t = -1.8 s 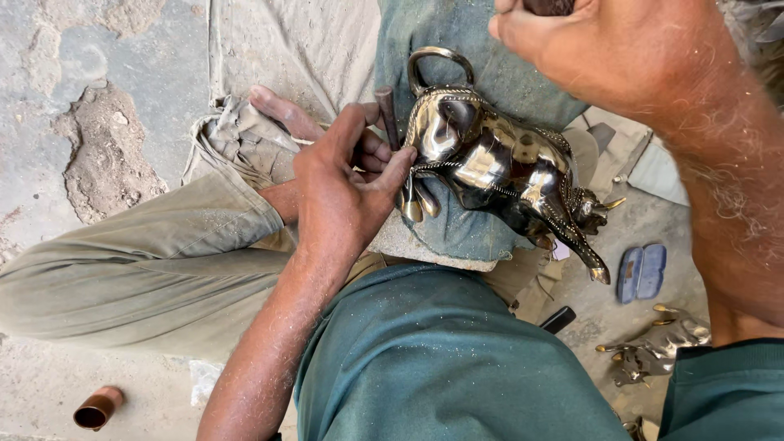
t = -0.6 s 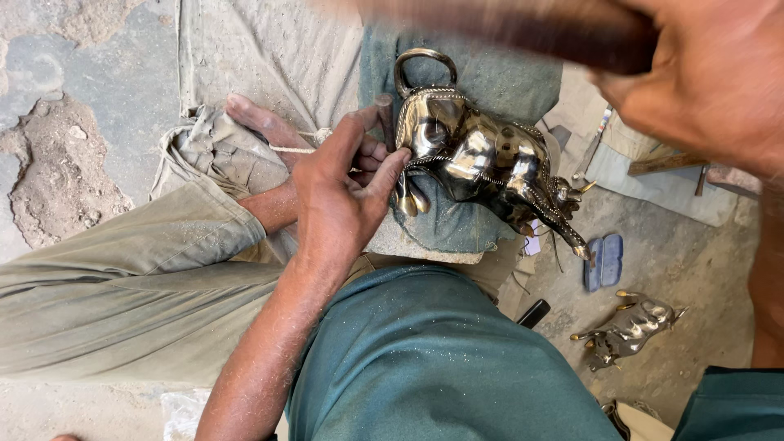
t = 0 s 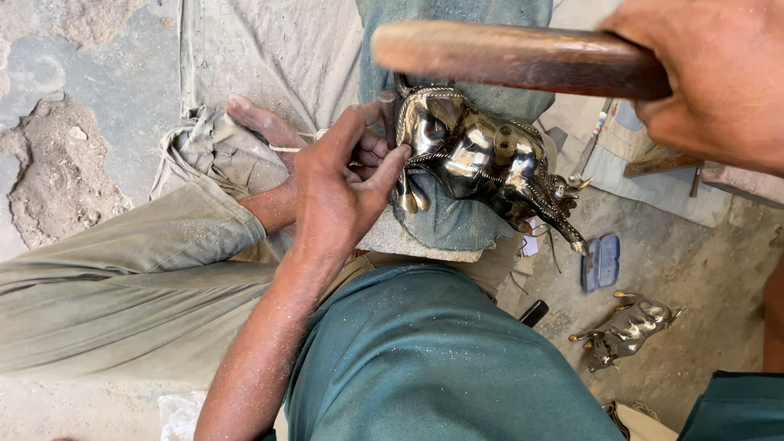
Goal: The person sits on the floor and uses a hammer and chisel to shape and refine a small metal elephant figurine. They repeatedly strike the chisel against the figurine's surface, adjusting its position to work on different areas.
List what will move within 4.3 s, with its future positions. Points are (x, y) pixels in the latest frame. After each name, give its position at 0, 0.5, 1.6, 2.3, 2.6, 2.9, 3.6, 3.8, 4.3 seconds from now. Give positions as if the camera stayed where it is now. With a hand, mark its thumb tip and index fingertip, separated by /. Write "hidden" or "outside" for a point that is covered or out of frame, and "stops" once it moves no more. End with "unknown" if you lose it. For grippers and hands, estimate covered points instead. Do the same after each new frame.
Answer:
short steel chisel: (390, 121) (385, 124) (374, 125) (387, 139) (381, 126) (373, 133) (384, 138) (383, 137) (502, 141)
wooden striking stick: (533, 59) (666, 37) hidden (520, 46) (615, 30) (586, 40) (542, 55) (531, 58) (701, 195)
left hand: (402, 151)/(382, 106) (402, 161)/(384, 107) (399, 157)/(372, 117) (403, 171)/(382, 125) (399, 163)/(380, 119) (401, 164)/(374, 122) (403, 170)/(381, 130) (403, 167)/(383, 120) (490, 169)/(525, 121)
right hand: (645, 87)/(613, 58) (613, 82)/(627, 58) (591, 63)/(587, 42) (624, 92)/(610, 72) (617, 86)/(599, 47) (618, 73)/(617, 46) (620, 37)/(624, 36) (654, 101)/(650, 77) (606, 288)/(632, 219)

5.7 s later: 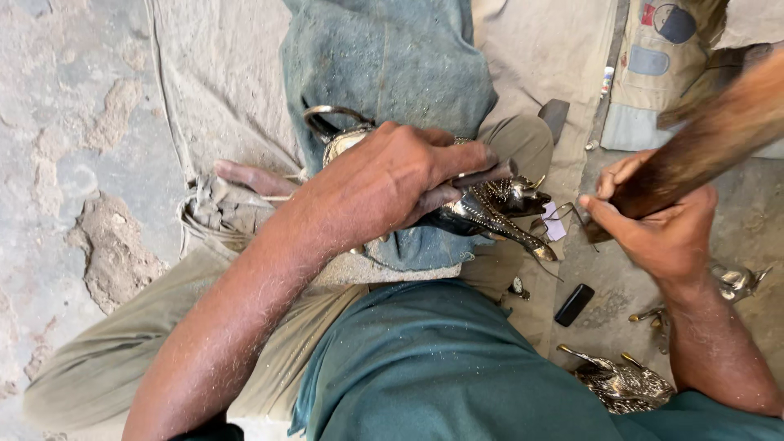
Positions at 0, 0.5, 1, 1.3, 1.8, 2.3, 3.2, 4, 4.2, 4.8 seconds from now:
short steel chisel: (478, 176) (469, 167) (451, 176) (448, 171) (431, 170) (424, 169) (417, 163) (413, 172) (418, 159) (421, 161)
wooden striking stick: (698, 147) (594, 155) (730, 118) (597, 156) (735, 97) (588, 153) (698, 66) (684, 107) (633, 125) (682, 156)
left hand: (468, 196)/(492, 157) (453, 195)/(486, 149) (438, 202)/(465, 152) (433, 199)/(455, 147) (423, 197)/(446, 146) (417, 199)/(438, 148) (410, 195)/(421, 143) (405, 194)/(422, 153) (410, 185)/(425, 142) (410, 181)/(427, 141)
right hand: (586, 199)/(607, 186) (591, 193)/(614, 179) (603, 188)/(629, 170) (614, 184)/(643, 168) (615, 179)/(640, 156) (622, 166)/(644, 156) (618, 150)/(638, 151) (606, 169)/(627, 163) (600, 170)/(620, 166) (571, 176)/(598, 152)

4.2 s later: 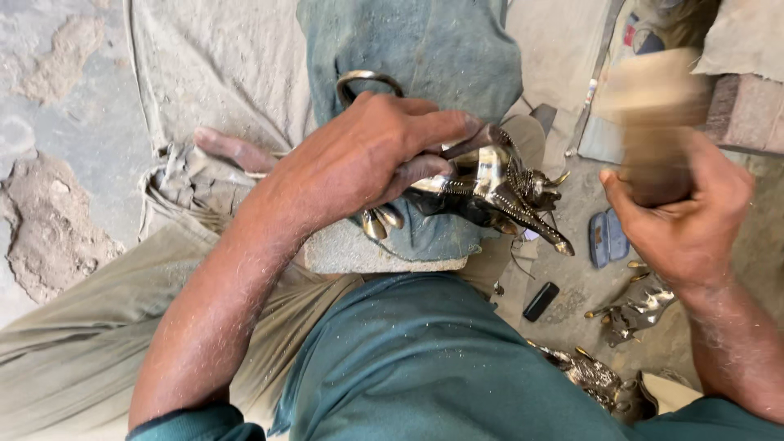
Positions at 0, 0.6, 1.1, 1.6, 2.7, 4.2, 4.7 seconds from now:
short steel chisel: (466, 146) (467, 148) (460, 146) (462, 151) (449, 149) (389, 155) (384, 156)
wooden striking stick: (655, 135) (709, 167) (666, 142) (555, 171) (598, 153) (544, 140) (646, 135)
left hand: (454, 172)/(474, 129) (453, 168)/(476, 128) (439, 160)/(470, 127) (430, 157)/(476, 128) (429, 170)/(464, 128) (401, 185)/(410, 140) (392, 186)/(392, 137)
right hand: (618, 174)/(639, 172) (600, 177)/(628, 157) (576, 201)/(597, 185) (574, 196)/(593, 188) (577, 186)/(596, 181) (602, 170)/(627, 137) (608, 165)/(617, 149)

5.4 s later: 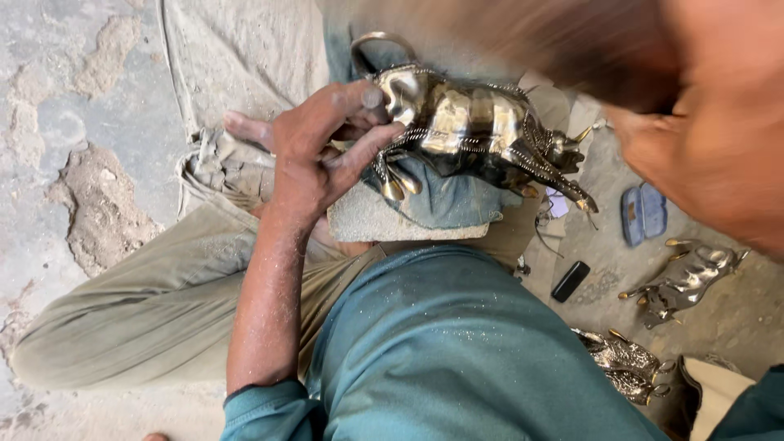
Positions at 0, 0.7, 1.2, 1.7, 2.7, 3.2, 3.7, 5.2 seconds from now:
short steel chisel: (375, 107) (359, 120) (353, 128) (348, 134) (350, 124) (356, 110) (360, 97) (333, 97)
wooden striking stick: (551, 43) (406, 54) (390, 84) (385, 68) (470, 61) (633, 33) (639, 7) outside
left hand: (395, 133)/(375, 99) (396, 127)/(379, 101) (376, 133)/(361, 114) (381, 130)/(363, 114) (380, 135)/(361, 107) (383, 132)/(361, 92) (382, 125)/(356, 86) (355, 101)/(326, 67)
right hand: (605, 111)/(589, 77) (574, 100)/(575, 47) (582, 111)/(574, 58) (611, 116)/(589, 59) (592, 100)/(593, 48) (578, 107)/(560, 90) (579, 38)/(599, 42) (609, 13)/(620, 17)

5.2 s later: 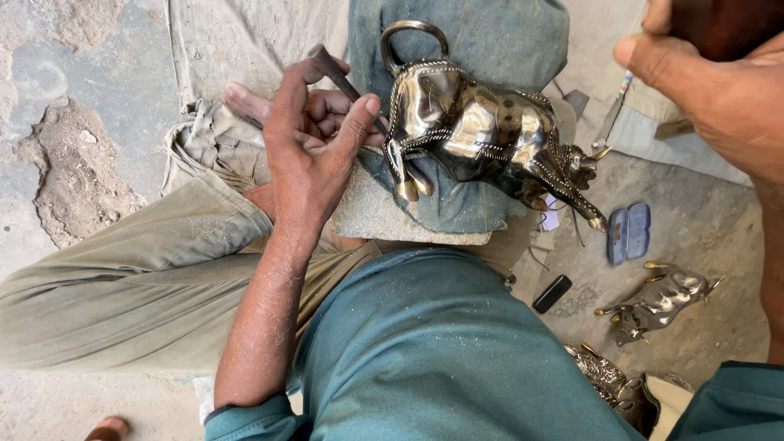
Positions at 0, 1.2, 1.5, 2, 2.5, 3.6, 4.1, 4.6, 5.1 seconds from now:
short steel chisel: (349, 91) (376, 77) (376, 94) (384, 95) (385, 97) (393, 161) (415, 142) (415, 154) (499, 122)
wooden striking stick: (723, 25) outside (710, 9) (543, 36) (542, 36) (569, 165) (583, 163) (570, 145) (584, 149)
shiny brass bull figurine with looped tail: (485, 132) (485, 132) (485, 132) (485, 132) (485, 132) (482, 141) (491, 148) (480, 142) (497, 139)
left hand: (372, 98)/(346, 58) (395, 110)/(373, 59) (395, 122)/(371, 83) (397, 124)/(379, 84) (401, 128)/(386, 82) (425, 160)/(406, 142) (450, 118)/(425, 104) (447, 114)/(428, 108) (511, 152)/(515, 117)
right hand: (642, 43)/(652, 49) (646, 18)/(630, 9) (642, 43)/(639, 41) (636, 62)/(648, 79) (636, 76)/(659, 104) (537, 157)/(538, 141) (538, 157)/(546, 140) (529, 163)/(537, 142) (543, 156)/(557, 138)

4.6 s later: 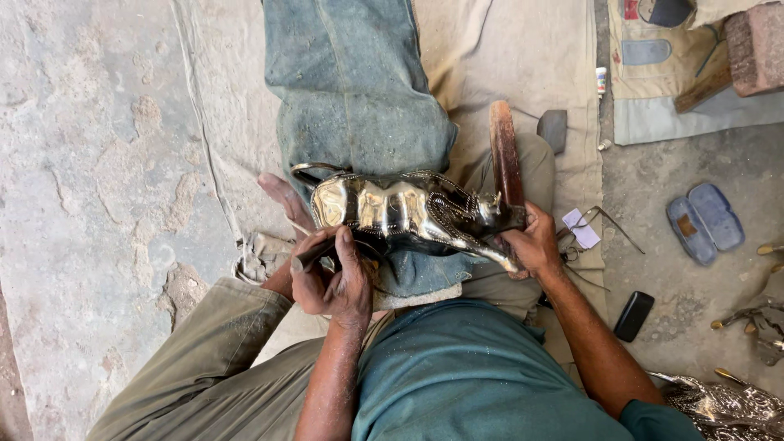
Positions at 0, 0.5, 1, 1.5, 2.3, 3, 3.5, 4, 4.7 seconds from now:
short steel chisel: (318, 251) (387, 200) (428, 186) (431, 197) (421, 216) (412, 210) (419, 208) (422, 196) (433, 198)
wooden striking stick: (507, 178) (526, 174) (712, 113) (679, 129) (605, 169) (656, 123) (673, 114) outside (658, 97)
left hand: (336, 213)/(317, 216) (406, 219)/(400, 191) (433, 218)/(441, 172) (427, 227)/(442, 179) (421, 230)/(429, 200) (418, 231)/(421, 195) (421, 229)/(427, 192) (424, 223)/(426, 183) (426, 221)/(431, 181)
right hand: (474, 207)/(476, 185) (487, 195)/(502, 172) (599, 223)/(620, 202) (695, 196)/(702, 149) (681, 194)/(667, 139) (736, 176)/(739, 174) (690, 167)/(683, 152) (731, 157)/(750, 128) (645, 171)/(656, 137)

